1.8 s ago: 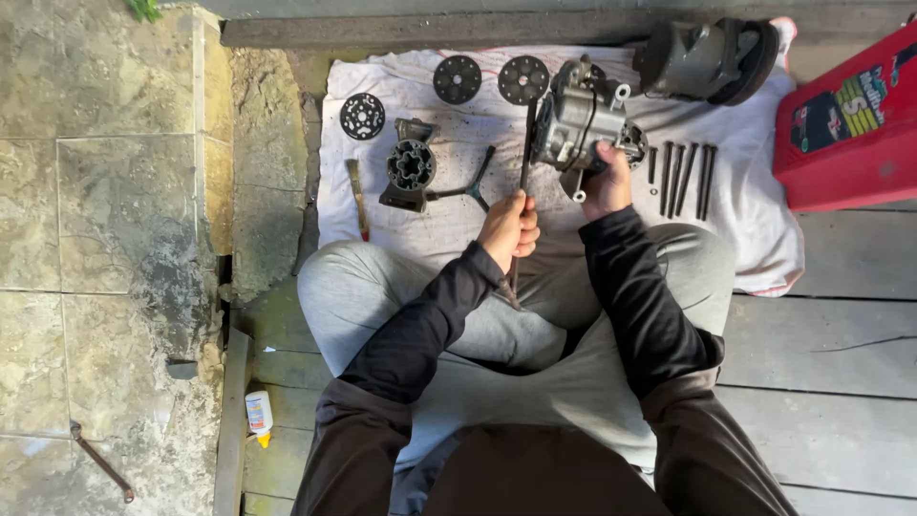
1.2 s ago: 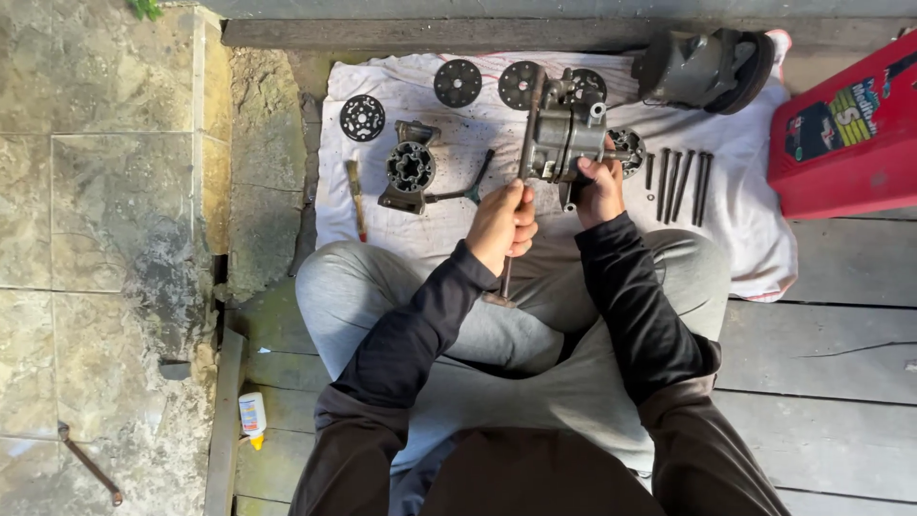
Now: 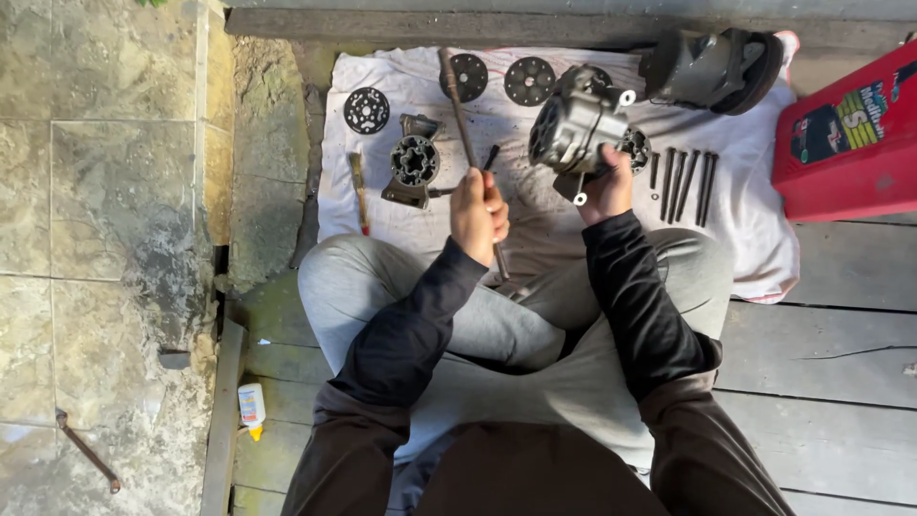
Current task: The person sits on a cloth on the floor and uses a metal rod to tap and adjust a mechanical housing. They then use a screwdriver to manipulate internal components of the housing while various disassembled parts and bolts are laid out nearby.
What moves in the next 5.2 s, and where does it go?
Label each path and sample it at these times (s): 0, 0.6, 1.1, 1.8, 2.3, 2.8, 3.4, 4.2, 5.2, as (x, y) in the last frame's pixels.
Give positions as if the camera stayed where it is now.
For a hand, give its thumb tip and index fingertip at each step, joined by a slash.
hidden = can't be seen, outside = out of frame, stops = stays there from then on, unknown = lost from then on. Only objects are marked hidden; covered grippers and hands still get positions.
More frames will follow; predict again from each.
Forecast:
grey metal compressor housing: (580, 125) (594, 121) (588, 119) (567, 137) (569, 142) (567, 140) (582, 128) (585, 127) (564, 146)
long metal T-handle rod wrench: (474, 169) (525, 194) (531, 194) (503, 157) (525, 174) (510, 169) (517, 202) (531, 211) (504, 183)
left hand: (469, 167)/(488, 182) (522, 182)/(534, 199) (529, 193)/(539, 209) (498, 137)/(513, 151) (519, 163)/(529, 182) (504, 162)/(519, 186) (513, 196)/(528, 212) (527, 203)/(539, 219) (478, 154)/(501, 172)
right hand: (613, 150)/(593, 136) (628, 147)/(606, 137) (620, 146)/(601, 136) (571, 175)/(601, 124) (574, 187)/(600, 129) (581, 179)/(594, 130) (619, 160)/(598, 132) (621, 164)/(598, 134) (581, 180)/(592, 125)

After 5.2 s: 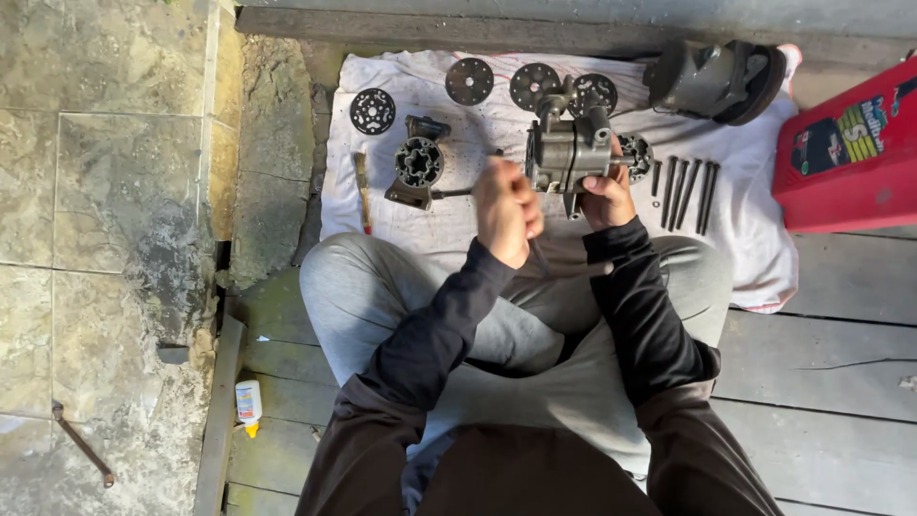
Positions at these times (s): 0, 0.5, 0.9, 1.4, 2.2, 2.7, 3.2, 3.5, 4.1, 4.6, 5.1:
grey metal compressor housing: (572, 149) (570, 150) (576, 152) (599, 128) (569, 146) (584, 144) (583, 139) (578, 145) (568, 150) (556, 169) (545, 171)
long metal T-handle rod wrench: (513, 183) (527, 179) (531, 195) (547, 212) (476, 147) (300, 78) (308, 145) (318, 150) (327, 155) (335, 164) (335, 164)
left hand: (488, 153)/(510, 172) (521, 168)/(532, 191) (527, 185)/(536, 208) (546, 198)/(554, 223) (470, 153)/(490, 179) (303, 79)/(316, 79) (310, 146)/(316, 159) (324, 164)/(329, 180) (344, 176)/(330, 175) (524, 196)/(506, 134) (534, 216)/(511, 151)
right hand: (588, 183)/(600, 130) (583, 188)/(603, 130) (589, 183)/(604, 126) (613, 167)/(625, 129) (605, 161)/(588, 154) (618, 154)/(589, 145) (630, 148)/(591, 138) (610, 163)/(582, 150) (579, 190)/(576, 167) (546, 201)/(576, 166) (567, 190)/(575, 158)

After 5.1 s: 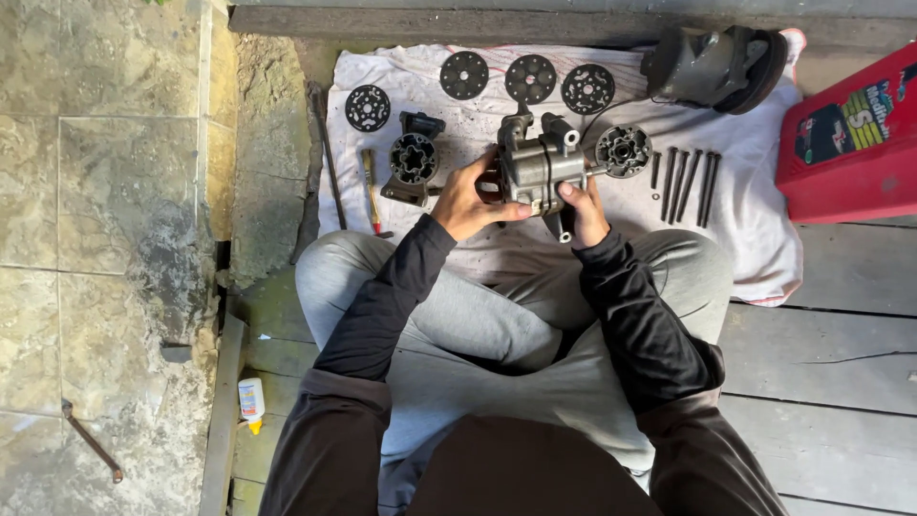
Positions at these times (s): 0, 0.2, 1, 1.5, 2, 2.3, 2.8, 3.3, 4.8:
grey metal compressor housing: (543, 168) (543, 167) (535, 171) (528, 175) (509, 170) (509, 175) (504, 172) (503, 165) (526, 171)
left hand: (531, 214)/(507, 148) (532, 211)/(505, 149) (520, 192)/(506, 150) (518, 205)/(503, 145) (488, 171)/(480, 154) (491, 179)/(486, 153) (470, 167)/(476, 162) (463, 162)/(469, 163) (559, 213)/(489, 138)
right hand: (567, 186)/(575, 153) (564, 186)/(567, 161) (575, 179)/(568, 147) (574, 182)/(567, 147) (549, 165)/(541, 155) (535, 200)/(544, 157) (514, 218)/(552, 149) (555, 172)/(549, 137) (576, 168)/(530, 160)

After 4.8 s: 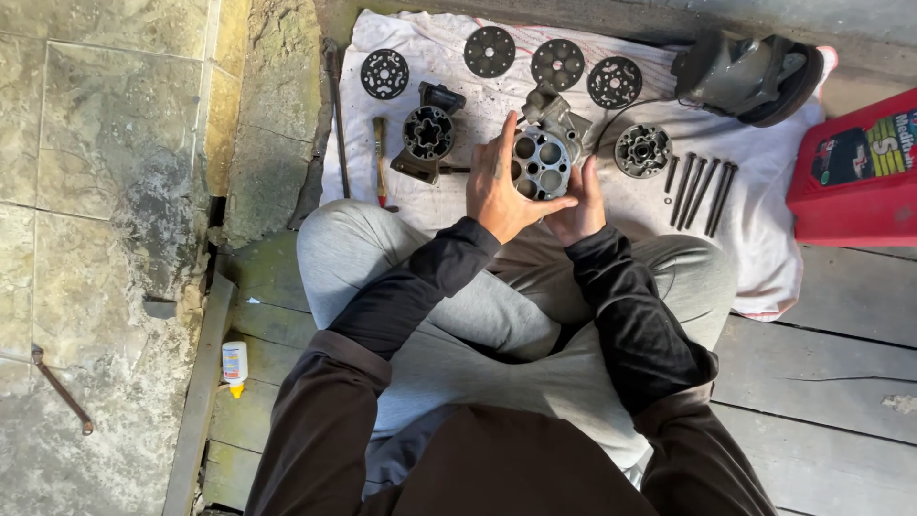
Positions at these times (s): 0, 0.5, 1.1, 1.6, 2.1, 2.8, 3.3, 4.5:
grey metal compressor housing: (546, 155) (555, 158) (555, 161) (556, 149) (590, 143) (593, 138) (600, 131) (590, 127)
long metal T-handle rod wrench: (340, 128) (340, 128) (340, 128) (340, 128) (339, 120) (412, 127) (518, 144) (515, 144)
left hand: (576, 201)/(515, 115) (542, 175)/(539, 123) (564, 174)/(544, 127) (421, 89)/(408, 58) (351, 136)/(335, 133) (405, 107)/(418, 97) (541, 171)/(524, 179) (511, 166)/(524, 164)
right hand: (597, 157)/(549, 144) (601, 173)/(558, 162) (585, 182)/(561, 153) (576, 172)/(568, 141) (568, 164)/(616, 146) (552, 169)/(617, 145) (571, 157)/(618, 146) (626, 148)/(600, 132)

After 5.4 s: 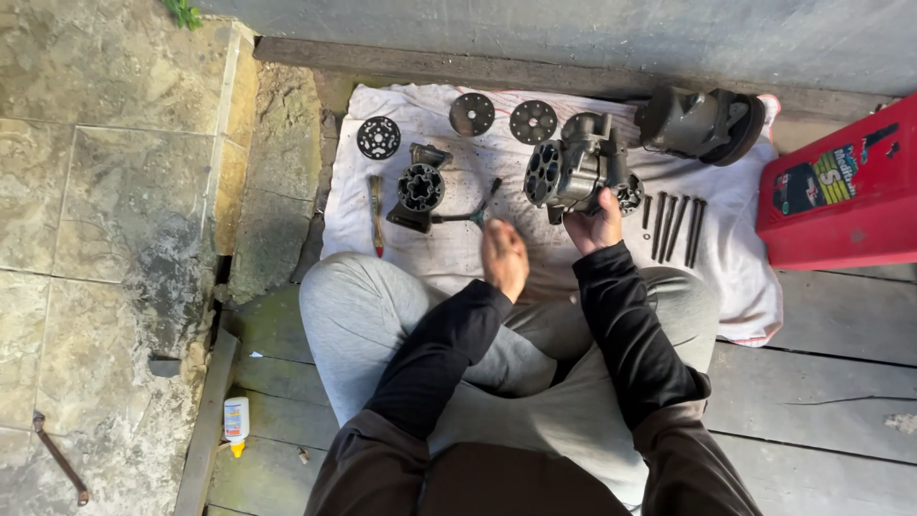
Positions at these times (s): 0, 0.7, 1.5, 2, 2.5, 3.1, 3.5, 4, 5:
grey metal compressor housing: (575, 171) (566, 170) (565, 166) (581, 162) (582, 166) (559, 186) stops
long metal T-handle rod wrench: (487, 215) (531, 234) (520, 238) (538, 240) (527, 236) (505, 209) (503, 195) (513, 183) (514, 189)
left hand: (486, 222)/(505, 231) (545, 231)/(552, 245) (496, 232)/(506, 249) (535, 254)/(541, 280) (529, 257)/(536, 284) (527, 233)/(523, 244) (540, 212)/(519, 203) (534, 199)/(530, 203) (539, 198)/(525, 215)
right hand: (610, 188)/(584, 172) (582, 199)/(578, 188) (583, 198)/(578, 180) (602, 189)/(586, 174) (605, 191)/(583, 173) (597, 197)/(570, 184) (577, 208)/(572, 183) (597, 196)/(590, 172) (600, 190)/(573, 173)

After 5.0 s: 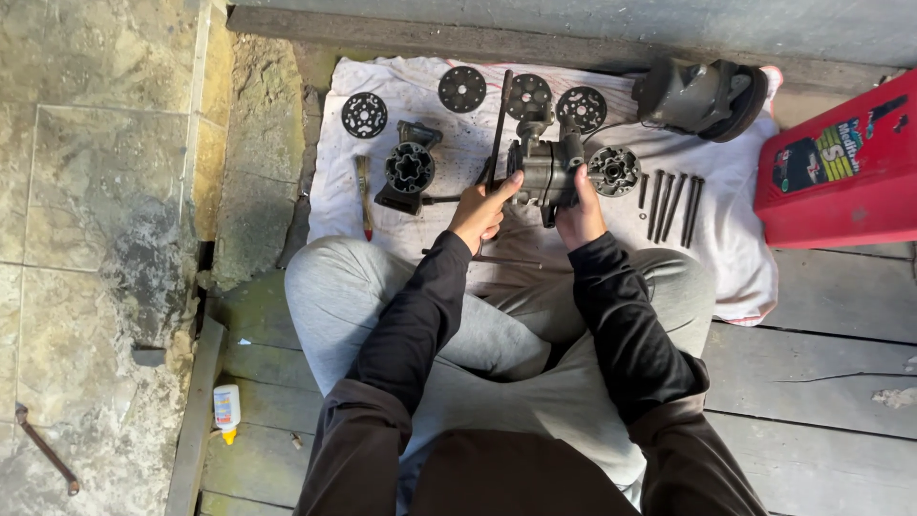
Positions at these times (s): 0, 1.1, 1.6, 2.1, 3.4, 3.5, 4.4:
grey metal compressor housing: (545, 168) (577, 150) (559, 153) (559, 152) (579, 147) stops
long metal T-handle rod wrench: (493, 169) (508, 193) (490, 173) (505, 175) (522, 184) (523, 175) (490, 182)
left hand: (521, 177)/(508, 195) (503, 191)/(513, 215) (482, 181)/(499, 209) (501, 181)/(516, 212) (514, 208)/(522, 241) (512, 197)/(515, 230) (477, 186)/(495, 221)
right hand: (585, 167)/(558, 150) (631, 152)/(588, 140) (607, 161)/(577, 148) (603, 165)/(578, 148) (633, 149)/(586, 136) stops

